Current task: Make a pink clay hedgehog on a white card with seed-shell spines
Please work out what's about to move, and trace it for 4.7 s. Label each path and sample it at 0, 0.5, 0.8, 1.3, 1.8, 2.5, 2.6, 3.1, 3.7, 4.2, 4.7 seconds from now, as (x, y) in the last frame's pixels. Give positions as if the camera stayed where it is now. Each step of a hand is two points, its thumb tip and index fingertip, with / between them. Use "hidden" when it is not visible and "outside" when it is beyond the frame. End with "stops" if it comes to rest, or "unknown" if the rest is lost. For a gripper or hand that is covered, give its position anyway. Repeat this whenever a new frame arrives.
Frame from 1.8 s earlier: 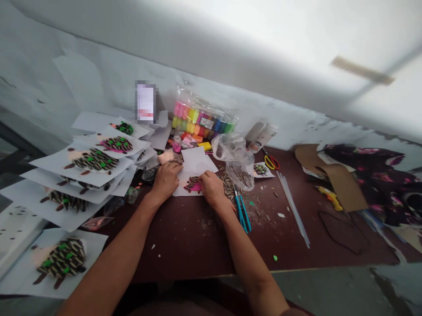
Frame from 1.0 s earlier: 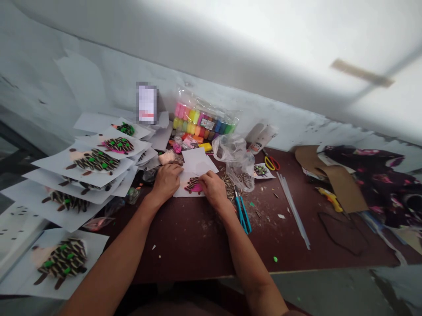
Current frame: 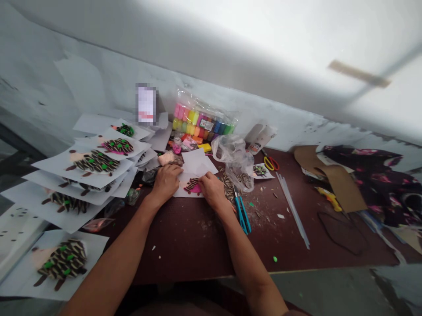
striped seed shell: hidden hidden (203, 180) (197, 178) (195, 177) (198, 180) (198, 180) (197, 180) hidden hidden hidden
left hand: (175, 177)/(184, 172) (175, 177)/(184, 172) (175, 177)/(184, 171) (196, 176)/(196, 178) (195, 173)/(192, 182) (184, 181)/(197, 180) stops
right hand: (199, 182)/(198, 183) (198, 182)/(198, 183) (203, 180)/(201, 182) (199, 180)/(197, 182) (197, 178)/(193, 179) (202, 181)/(198, 181) (202, 181)/(198, 181) (200, 181)/(197, 181) (199, 182)/(197, 182) (220, 177)/(218, 177) (223, 180)/(221, 180)

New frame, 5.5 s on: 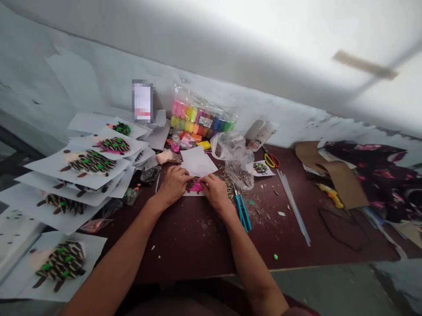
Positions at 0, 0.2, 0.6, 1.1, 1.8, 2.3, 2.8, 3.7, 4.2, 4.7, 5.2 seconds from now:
right hand: (201, 182)/(198, 182) (199, 182)/(197, 182) (199, 182)/(196, 183) (200, 181)/(196, 183) (226, 178)/(222, 179) (224, 181)/(221, 182) (204, 183)/(201, 183) (198, 184)/(197, 184) (198, 183)/(197, 185) (200, 184)/(197, 184) (207, 179)/(205, 180)

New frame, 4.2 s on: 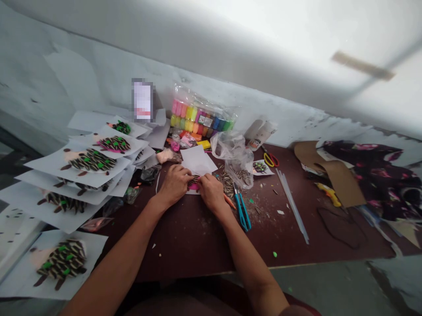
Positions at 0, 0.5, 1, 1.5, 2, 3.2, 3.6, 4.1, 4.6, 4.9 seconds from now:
right hand: (199, 182)/(197, 184) (200, 183)/(198, 183) (207, 178)/(205, 179) (228, 178)/(224, 176) (226, 177)/(222, 178) (201, 184)/(198, 185) (200, 184)/(197, 186) stops

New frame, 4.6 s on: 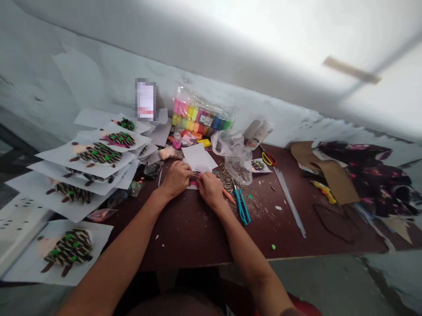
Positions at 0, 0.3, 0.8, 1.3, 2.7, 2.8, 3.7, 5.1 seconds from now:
left hand: (188, 174)/(194, 178) (188, 175)/(194, 179) (188, 175)/(194, 180) (186, 172)/(194, 174) (181, 171)/(190, 170) stops
right hand: (198, 179)/(197, 182) (198, 178)/(197, 180) (198, 178)/(197, 180) (205, 177)/(203, 177) (214, 172)/(212, 169) (213, 173)/(209, 168) (211, 176)/(206, 173) (221, 175)/(219, 176)

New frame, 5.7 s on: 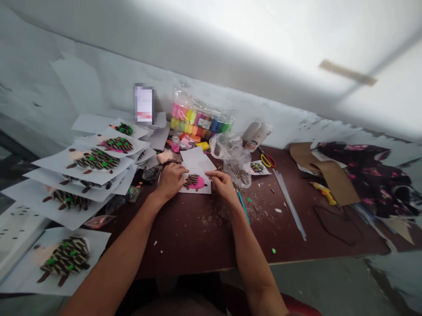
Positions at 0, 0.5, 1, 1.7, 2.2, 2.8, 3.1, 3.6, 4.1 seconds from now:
striped seed shell: (206, 174) (200, 177) (197, 172) (197, 174) (199, 183) (198, 185) (197, 185) (196, 185) hidden
left hand: (180, 176)/(190, 173) (186, 175)/(195, 173) (198, 180)/(201, 172) (196, 173)/(194, 174) (179, 179)/(187, 173) (181, 181)/(188, 176) stops
right hand: (210, 176)/(205, 174) (202, 179)/(200, 179) (197, 177)/(197, 172) (200, 176)/(194, 176) (201, 184)/(196, 185) (199, 185)/(196, 186) (197, 184)/(195, 186) (196, 183)/(195, 186) (199, 182)/(197, 183)

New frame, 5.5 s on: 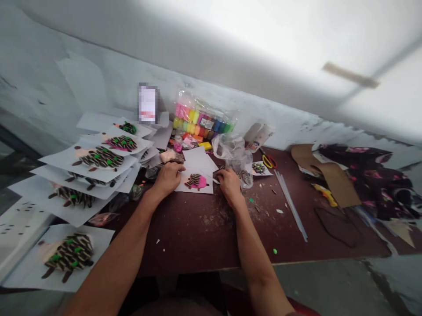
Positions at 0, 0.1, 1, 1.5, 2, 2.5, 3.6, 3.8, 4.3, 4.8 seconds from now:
striped seed shell: hidden hidden hidden (210, 173) (198, 175) (198, 177) (198, 184) stops
left hand: (177, 173)/(185, 170) (177, 173)/(185, 170) (176, 172)/(184, 170) (177, 172)/(185, 170) (195, 174)/(198, 176) (201, 176)/(198, 179) (186, 173)/(190, 173) (187, 176)/(191, 178) (188, 180)/(192, 182) (189, 180)/(193, 182)
right hand: (220, 175)/(216, 174) (221, 174)/(217, 172) (222, 167)/(220, 168) (210, 173)/(210, 176) (198, 178)/(197, 180) (197, 178)/(196, 180) (200, 184)/(195, 185) (198, 184)/(194, 185) (196, 184)/(193, 185) (195, 183)/(193, 185)

